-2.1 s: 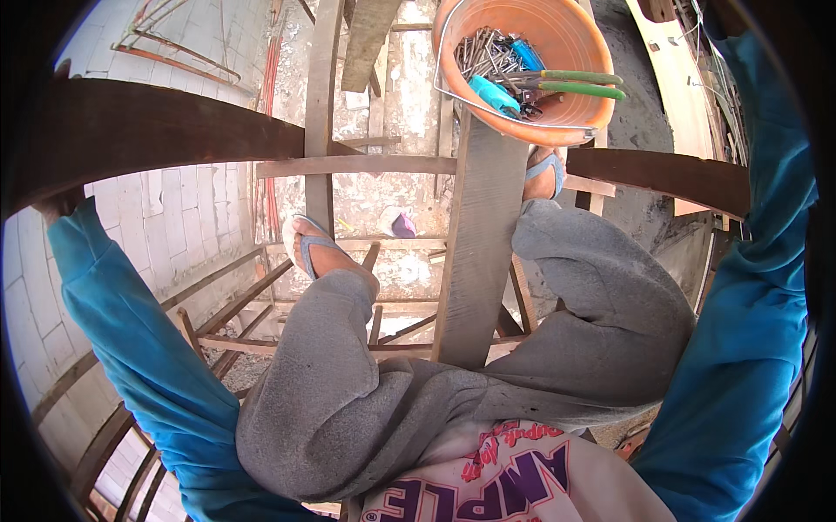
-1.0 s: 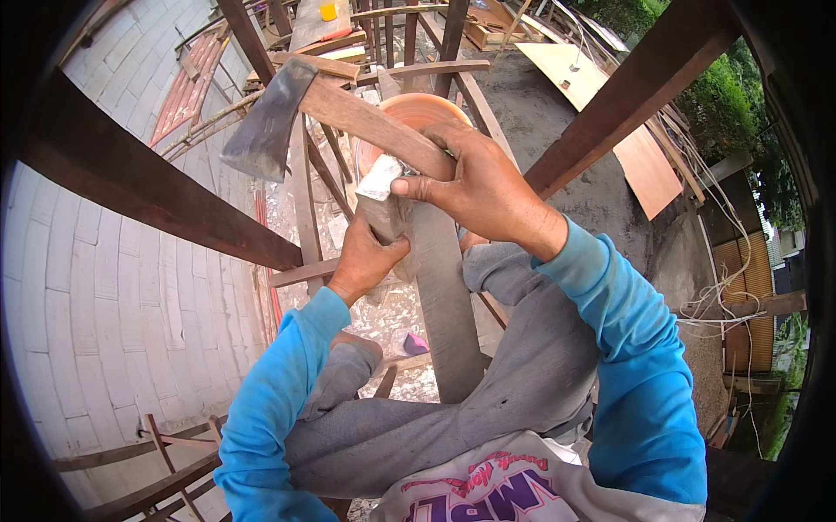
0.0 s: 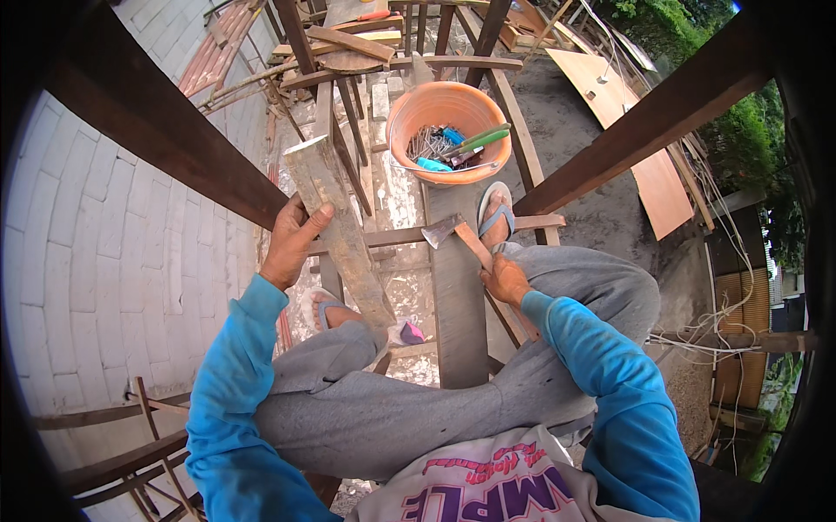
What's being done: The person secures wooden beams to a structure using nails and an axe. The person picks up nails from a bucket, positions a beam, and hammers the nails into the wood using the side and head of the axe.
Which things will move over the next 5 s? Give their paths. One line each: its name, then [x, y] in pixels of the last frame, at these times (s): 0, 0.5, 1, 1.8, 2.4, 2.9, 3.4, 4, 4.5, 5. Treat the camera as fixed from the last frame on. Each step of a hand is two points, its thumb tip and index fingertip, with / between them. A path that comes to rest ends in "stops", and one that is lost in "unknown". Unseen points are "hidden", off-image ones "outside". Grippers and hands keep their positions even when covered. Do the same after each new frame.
short weathered wooden beam: [337, 228] [316, 211] [314, 206] [321, 211] [312, 172] [225, 124] hidden hidden hidden hidden
long steel nail: hidden hidden hidden hidden [454, 97] [464, 80] [454, 117] outside hidden hidden
left hand: [330, 206]/[330, 190] [312, 195]/[307, 173] [314, 206]/[305, 182] [326, 218]/[313, 197] [313, 174]/[301, 143] [157, 110]/[191, 60] unknown
right hand: [482, 274]/[497, 262] [474, 297]/[490, 279] [461, 205]/[469, 208] [468, 135]/[466, 134] [459, 105]/[449, 92] [485, 97]/[445, 46] [468, 87]/[444, 60] outside unknown

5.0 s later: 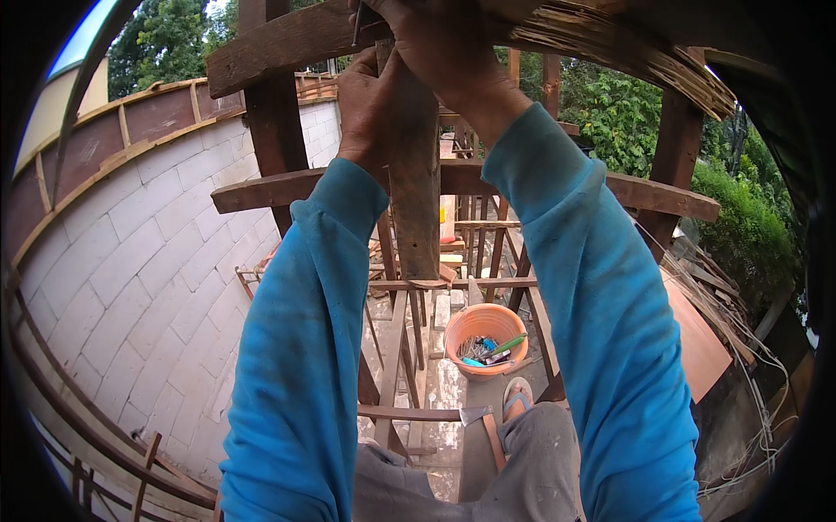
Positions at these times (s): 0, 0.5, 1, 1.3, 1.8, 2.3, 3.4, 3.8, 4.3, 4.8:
short weathered wooden beam: [415, 144] [422, 138] [415, 142] [420, 132] [422, 134] [421, 132] [421, 128] [418, 122] [417, 126] [416, 118]
long steel nail: [358, 23] [372, 19] [339, 2] outside [387, 18] hidden hidden hidden hidden hidden
left hand: [406, 43]/[413, 59] [384, 36]/[381, 36] [303, 8]/[304, 1] [341, 10]/[329, 3] [353, 22]/[372, 0] [374, 31]/outside [379, 6]/outside [372, 10]/outside [368, 10]/outside [368, 12]/outside
right hand: outside outside outside [363, 24]/[374, 20] [369, 29]/[368, 50] [344, 61]/[373, 64] [392, 117]/[437, 44] [392, 115]/[438, 42] [386, 115]/[434, 49] [388, 118]/[440, 45]

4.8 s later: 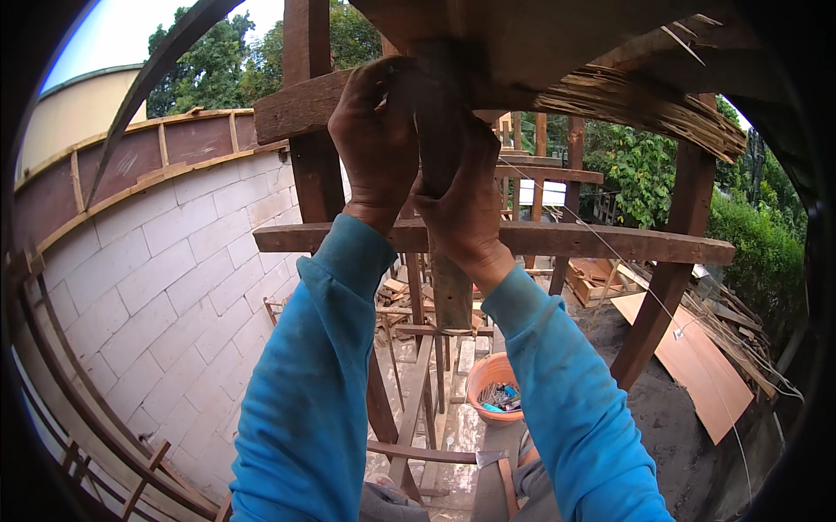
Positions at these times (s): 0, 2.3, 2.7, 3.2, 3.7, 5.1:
axe with wooden handle: [504, 468] [555, 372] [519, 122] [496, 135] [655, 136] [530, 214]
short weathered wooden beam: [445, 183] [457, 205] [456, 192] [456, 194] [463, 182] [457, 184]
left hand: [402, 80]/[403, 64] [453, 82]/[446, 67] [458, 84]/[449, 69] [452, 85]/[445, 70] [462, 82]/[452, 69] [481, 219]/[436, 181]
right hand: [420, 180]/[468, 112] [534, 418]/[536, 412] [554, 219]/[565, 203] [554, 233]/[565, 226] [593, 248]/[593, 247] [544, 293]/[553, 292]

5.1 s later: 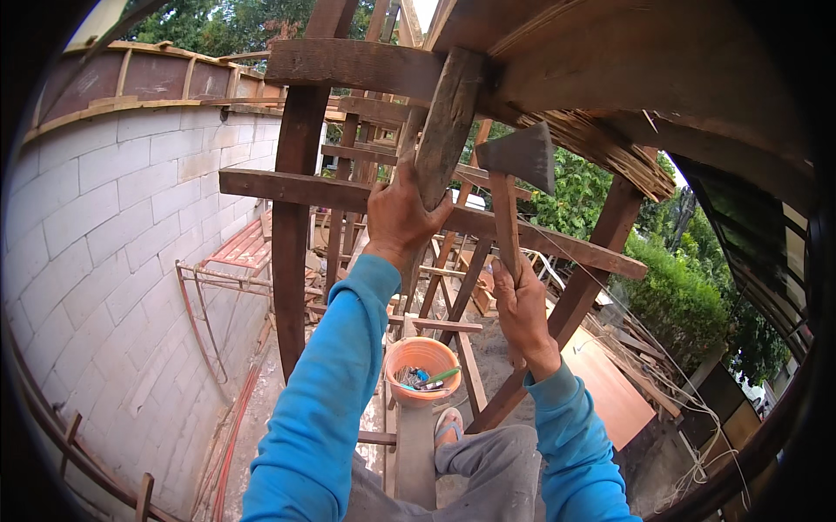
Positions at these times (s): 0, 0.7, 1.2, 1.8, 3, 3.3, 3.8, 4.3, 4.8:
axe with wooden handle: [506, 196] [623, 147] [559, 143] [723, 293] [692, 232] [550, 148] [637, 187] [718, 345] [678, 321]
short weathered wooden beam: [435, 163] [438, 164] [435, 165] [446, 165] [445, 160] [444, 161] [445, 162] [441, 164] [453, 163]
left hand: [448, 197]/[417, 157] [460, 183]/[417, 172] [460, 182]/[412, 164] [461, 186]/[414, 158] [461, 189]/[414, 152] [459, 188]/[411, 154] [461, 185]/[415, 159] [456, 188]/[410, 157] [471, 188]/[426, 160]
right hand: [496, 265]/[501, 268] [544, 224]/[544, 225] [524, 221]/[527, 223] [618, 255]/[592, 240] [589, 235]/[585, 242] [522, 210]/[529, 226] [563, 220]/[560, 230] [611, 239]/[597, 264] [566, 205]/[554, 218]

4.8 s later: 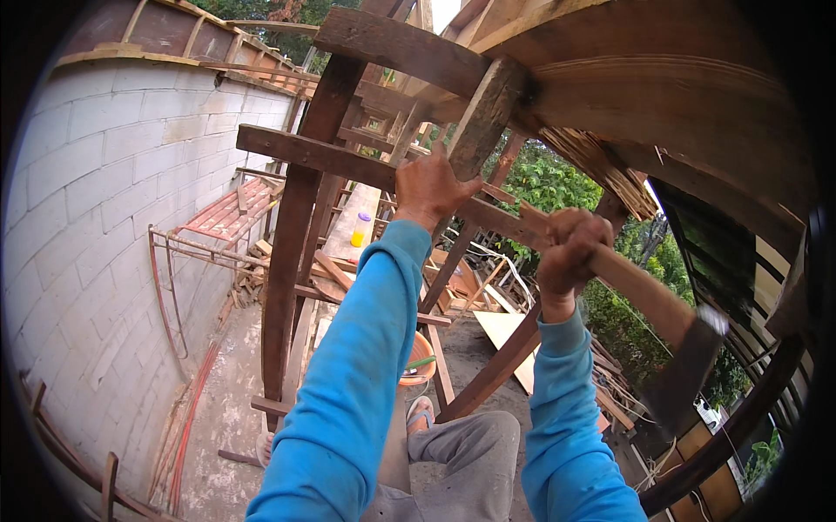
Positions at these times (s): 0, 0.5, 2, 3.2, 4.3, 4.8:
axe with wooden handle: [657, 311] [548, 155] [655, 358] [686, 355] [616, 193] [690, 322]
left hand: [478, 182]/[439, 150] [481, 191]/[439, 147] [465, 180]/[425, 138] [478, 180]/[432, 141] [473, 182]/[429, 147] [470, 179]/[426, 139]
right hand: [572, 207]/[559, 217] [520, 196]/[522, 218] [611, 237]/[581, 251] [618, 219]/[592, 246] [548, 209]/[545, 235] [608, 217]/[590, 244]

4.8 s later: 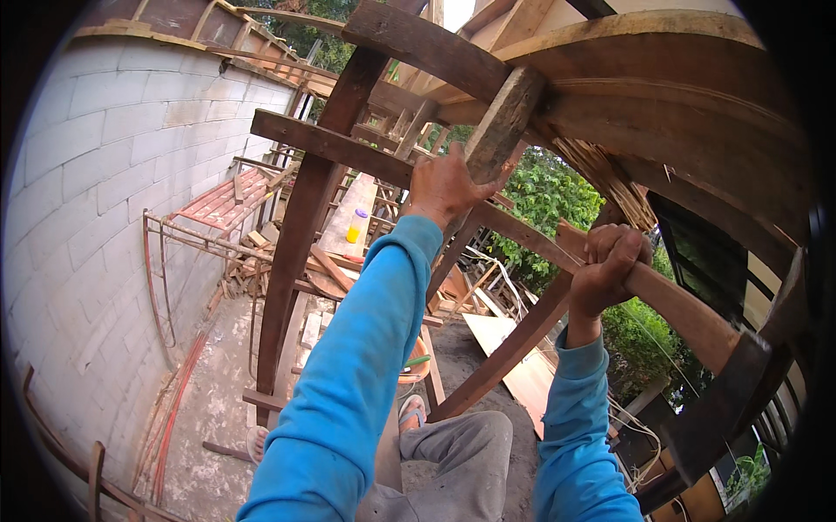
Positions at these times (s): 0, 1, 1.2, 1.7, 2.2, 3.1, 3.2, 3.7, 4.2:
axe with wooden handle: [699, 333] [574, 134] [703, 295] [609, 175] [544, 147] [618, 180] [698, 309] [636, 203] [536, 344]
left hand: [494, 184]/[452, 142] [503, 188]/[460, 150] [496, 187]/[454, 154] [506, 194]/[464, 160] [505, 195]/[463, 159] [492, 187]/[449, 149] [491, 186]/[450, 150] [498, 192]/[455, 140] [498, 197]/[458, 161]
right hand: [629, 230]/[610, 255] [551, 190]/[553, 213] [621, 218]/[603, 244] [558, 195]/[554, 218] [544, 208]/[546, 225] [564, 208]/[565, 234] [617, 211]/[601, 240] [571, 193]/[563, 210] [489, 351]/[487, 371]

